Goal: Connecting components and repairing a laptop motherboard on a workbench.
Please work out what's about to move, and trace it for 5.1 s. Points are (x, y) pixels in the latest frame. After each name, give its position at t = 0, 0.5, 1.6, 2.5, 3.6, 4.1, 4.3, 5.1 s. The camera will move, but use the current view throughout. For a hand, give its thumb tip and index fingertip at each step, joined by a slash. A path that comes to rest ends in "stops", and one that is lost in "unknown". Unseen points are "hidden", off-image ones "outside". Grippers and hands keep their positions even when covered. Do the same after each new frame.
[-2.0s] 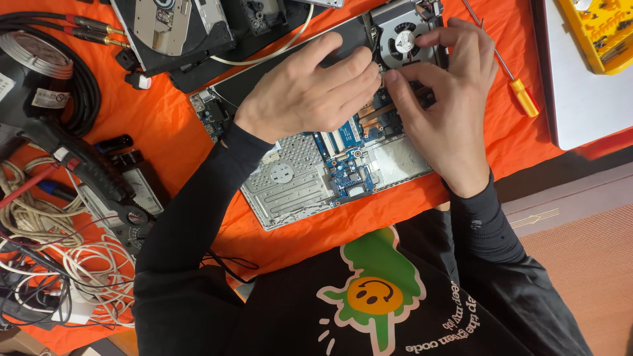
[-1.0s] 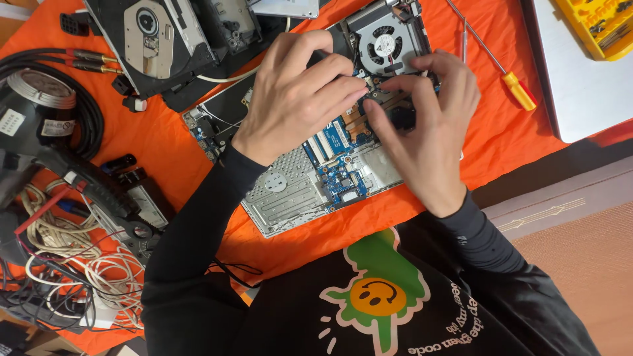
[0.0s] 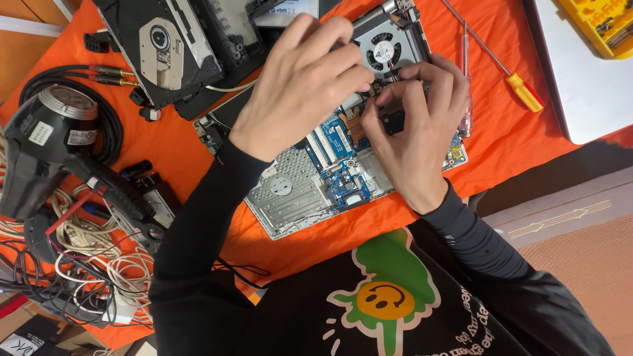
left hand: (355, 81)/(351, 80) (359, 64)/(342, 71) (356, 68)/(360, 61) (360, 77)/(361, 58) (351, 77)/(365, 70) (349, 90)/(354, 85) (347, 87)/(362, 80) (363, 74)/(377, 51)
right hand: (374, 109)/(389, 107) (374, 108)/(395, 108) (379, 109)/(402, 114) (379, 108)/(402, 121) (380, 111)/(418, 86) (376, 108)/(432, 55) (376, 109)/(433, 52) (373, 114)/(441, 53)

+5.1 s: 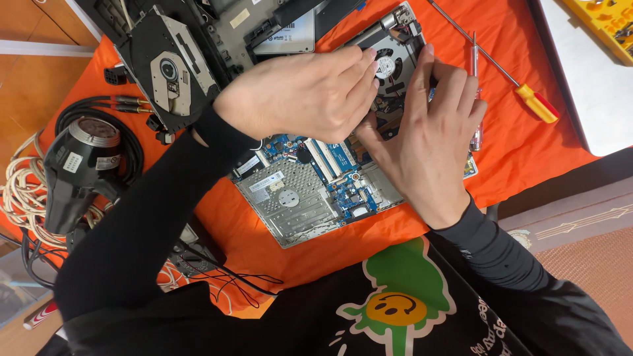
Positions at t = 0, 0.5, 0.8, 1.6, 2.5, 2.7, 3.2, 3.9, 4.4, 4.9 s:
left hand: (352, 84)/(364, 60) (350, 89)/(372, 62) (353, 86)/(366, 65) (351, 92)/(366, 66) (362, 110)/(367, 83) (361, 105)/(369, 83) (350, 77)/(339, 67) (359, 89)/(377, 65) (354, 98)/(376, 70) (357, 94)/(371, 69)
right hand: (371, 121)/(434, 56) (376, 124)/(438, 58) (376, 121)/(436, 59) (376, 126)/(436, 61) (383, 128)/(424, 71) (381, 129)/(422, 72) (382, 131)/(430, 71) (398, 133)/(438, 59) (401, 132)/(442, 61) (404, 130)/(446, 62)

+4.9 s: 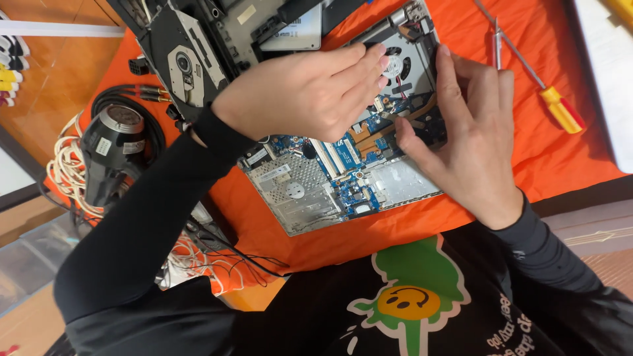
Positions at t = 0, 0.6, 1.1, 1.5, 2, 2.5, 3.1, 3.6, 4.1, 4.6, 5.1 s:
left hand: (355, 84)/(369, 59) (309, 169)/(302, 140) (311, 175)/(304, 144) (313, 174)/(307, 144) (316, 179)/(312, 147) (331, 150)/(334, 121) (351, 130)/(330, 124) (333, 147)/(315, 118) (215, 170)/(215, 152) (196, 177)/(195, 144) (195, 178)/(197, 152)
right hand: (402, 123)/(447, 53) (396, 120)/(394, 101) (359, 134)/(354, 122) (360, 132)/(359, 123) (384, 134)/(381, 119) (381, 134)/(380, 124) (380, 129)/(378, 120) (376, 131)/(376, 122) (368, 132)/(374, 126) (372, 122)/(375, 121) (368, 123)/(372, 119)

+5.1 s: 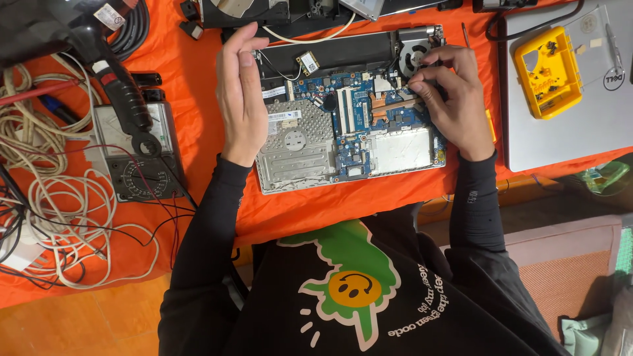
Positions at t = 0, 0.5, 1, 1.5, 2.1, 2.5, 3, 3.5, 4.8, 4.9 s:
left hand: (244, 55)/(253, 34) (259, 46)/(266, 20) (267, 47)/(275, 19) (264, 40)/(270, 14) (260, 46)/(276, 18) (300, 89)/(282, 42) (307, 112)/(295, 68) (305, 113)/(292, 73) (305, 126)/(321, 94) (305, 126)/(323, 95)
right hand: (411, 86)/(417, 83) (423, 86)/(421, 78) (422, 93)/(420, 79) (418, 85)/(420, 75) (442, 63)/(439, 48) (431, 62)/(430, 37) (409, 82)/(420, 26) (433, 52)/(417, 29) (365, 116)/(357, 87) (364, 118)/(357, 87)

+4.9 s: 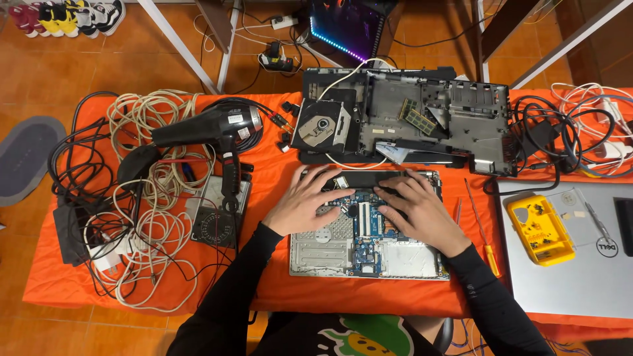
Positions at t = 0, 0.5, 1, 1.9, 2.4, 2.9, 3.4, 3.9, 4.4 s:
left hand: (337, 211)/(353, 193) (338, 209)/(352, 188) (339, 207)/(352, 187) (342, 206)/(342, 162) (341, 207)/(340, 163) (342, 208)/(342, 166) (343, 209)/(345, 171) (343, 207)/(346, 172) (345, 209)/(349, 175)
right hand: (380, 211)/(377, 191) (372, 249)/(374, 190) (375, 254)/(373, 190) (375, 267)/(371, 195) (370, 250)/(370, 196) (372, 240)/(370, 198) (373, 242)/(370, 200) (374, 238)/(371, 197) (378, 237)/(375, 196)

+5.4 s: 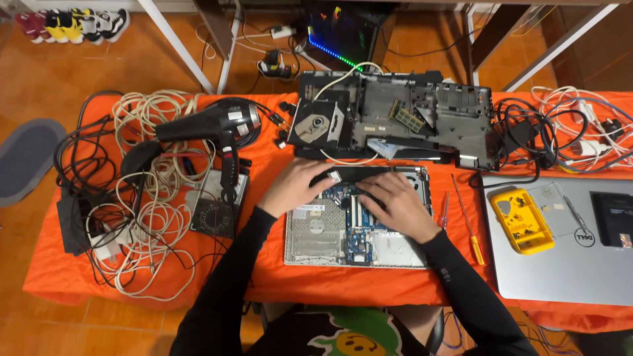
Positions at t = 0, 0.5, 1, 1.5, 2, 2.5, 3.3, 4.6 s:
small wireless card with white label and antenna wires: (335, 177) (338, 176) (337, 177) (338, 176) (315, 171) (317, 183) (311, 190) (312, 194)
left hand: (335, 183)/(333, 163) (334, 188)/(332, 174) (336, 193)/(336, 171) (335, 186)/(340, 168) (315, 178)/(315, 169) (313, 194)/(315, 181) (307, 199)/(309, 188) (308, 204)/(309, 192)
right hand: (362, 201)/(359, 186) (369, 189)/(366, 177) (369, 193)/(366, 180) (369, 193)/(365, 182) (368, 193)/(365, 183) (367, 193)/(363, 183) (363, 190)/(359, 181) (361, 192)/(357, 184)

